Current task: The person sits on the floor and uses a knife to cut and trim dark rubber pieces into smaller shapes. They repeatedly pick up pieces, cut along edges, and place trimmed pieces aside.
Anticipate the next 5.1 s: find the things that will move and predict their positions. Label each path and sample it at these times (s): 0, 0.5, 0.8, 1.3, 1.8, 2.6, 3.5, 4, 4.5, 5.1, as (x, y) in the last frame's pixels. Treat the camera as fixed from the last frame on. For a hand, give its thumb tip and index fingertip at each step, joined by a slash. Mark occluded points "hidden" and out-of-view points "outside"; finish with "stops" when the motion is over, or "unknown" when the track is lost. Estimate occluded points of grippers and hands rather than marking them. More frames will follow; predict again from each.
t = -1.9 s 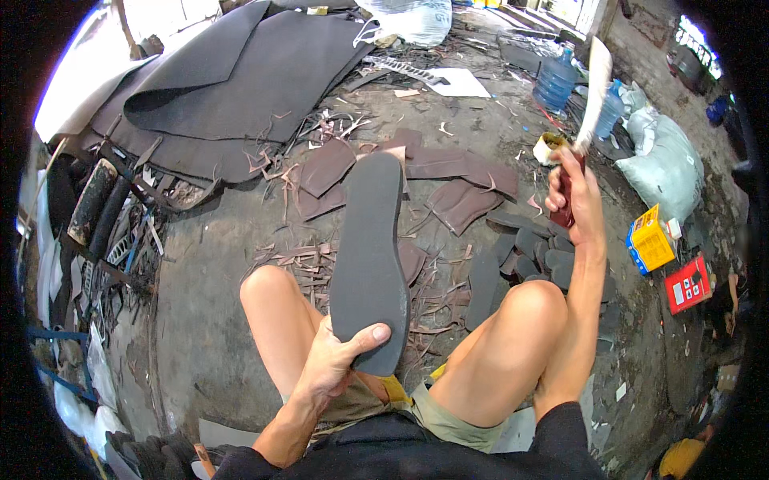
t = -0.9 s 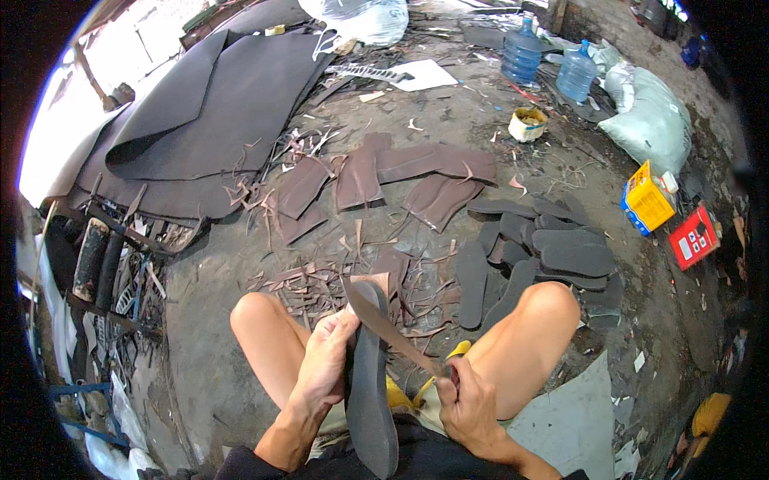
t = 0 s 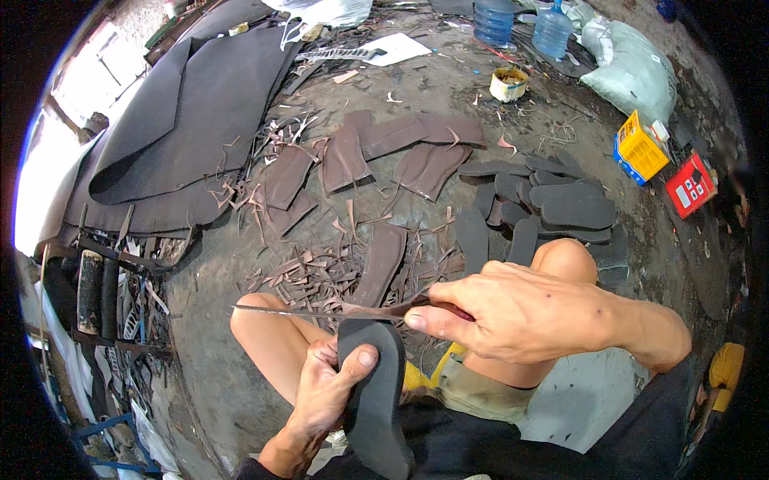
long knife with red handle: (367, 313) (488, 157) (365, 268) (374, 318) (360, 261) (444, 211) (351, 271) (365, 253) (375, 314) (390, 335)
dark rubber sole: (375, 396) (260, 222) (283, 280) (277, 293) (308, 307) hidden hidden hidden hidden hidden
dark rubber sole with brown backing: (381, 264) (381, 264) (381, 264) (381, 264) (381, 264) (379, 249) (333, 301) (359, 347) (340, 339) (305, 345)
left hand: (375, 348)/(388, 346) (237, 265)/(249, 267) (306, 282)/(312, 279) (307, 290)/(316, 283) (348, 331)/(354, 335) (366, 279)/(356, 267) (345, 316)/(356, 310) (329, 308)/(344, 304) (301, 279)/(323, 283) (320, 316)/(321, 309)
right hand: (419, 319)/(457, 324) (503, 182)/(479, 243) (402, 308)/(401, 318) (404, 350)/(419, 342) (365, 335)/(371, 332) (431, 291)/(417, 293) (379, 296)/(395, 300) (367, 331)/(375, 328) (410, 348)/(423, 348) (411, 325)/(430, 335)

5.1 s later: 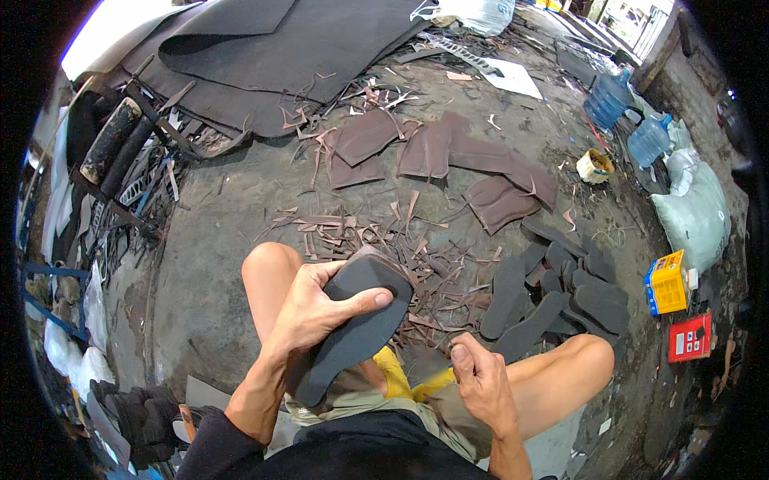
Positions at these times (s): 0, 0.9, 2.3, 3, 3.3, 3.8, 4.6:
long knife with red handle: (427, 344) (402, 329) (362, 306) (385, 331) (394, 336) (486, 258) (402, 335)
dark rubber sole with brown backing: (354, 322) (327, 265) (350, 352) (357, 400) (372, 408) (393, 390) (333, 268)
left hand: (386, 299)/(379, 289) (346, 279)/(353, 288) (333, 303)/(352, 312) (379, 368)/(389, 366) (401, 380)/(408, 379) (428, 354)/(421, 337) (337, 267)/(350, 272)
right hand: (458, 345)/(458, 359) (418, 357)/(422, 363) (384, 363)/(384, 359) (441, 369)/(450, 369) (463, 351)/(467, 361) (465, 341)/(467, 344) (415, 369)/(422, 361)

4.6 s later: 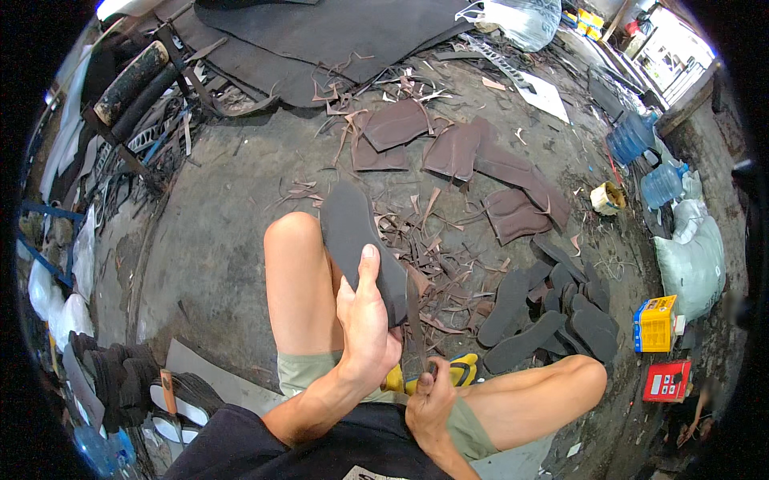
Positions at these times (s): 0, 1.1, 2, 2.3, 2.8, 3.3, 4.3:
long knife with red handle: (415, 330) (530, 301) (623, 375) (579, 271) (540, 222) (429, 257) (438, 313)
dark rubber sole with brown backing: (361, 252) (417, 301) (593, 373) stops
dark rubber sole with brown backing: (520, 223) (520, 223) (520, 223) (520, 223) (513, 219) (400, 254) (386, 271)
dark rubber sole with brown backing: (505, 204) (505, 204) (505, 204) (505, 204) (499, 200) (419, 285) (428, 273)
left hand: (368, 252)/(377, 260) (339, 263)/(357, 270) (396, 250)/(394, 254) (405, 251)/(402, 257) (418, 254)/(417, 259) (401, 279)/(392, 266) (399, 268)/(378, 258)
right hand: (424, 366)/(428, 359) (436, 360)/(433, 345) (595, 369)/(590, 371) (545, 278)/(545, 280) (509, 224)/(514, 236) (408, 299)/(400, 304) (444, 360)/(432, 370)

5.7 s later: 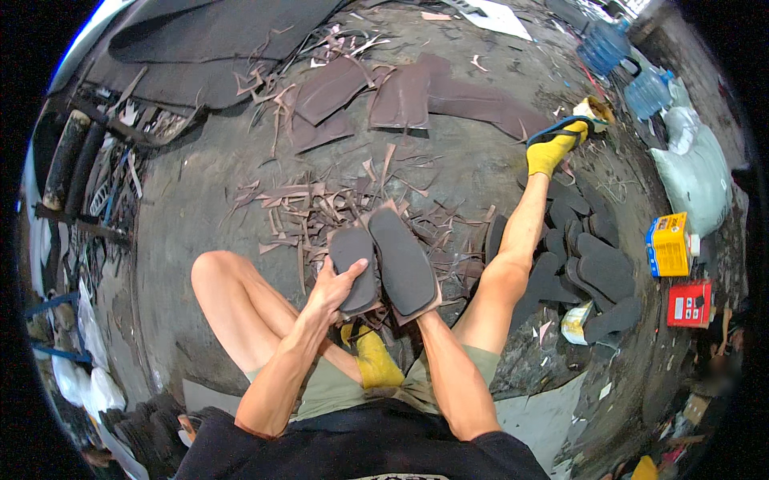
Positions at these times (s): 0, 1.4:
dark rubber sole with brown backing: (354, 268) (270, 214)
dark rubber sole with brown backing: (402, 262) (446, 284)
left hand: (363, 260)/(346, 255) (232, 260)/(222, 245)
right hand: (382, 267)/(387, 254) (453, 329)/(428, 350)

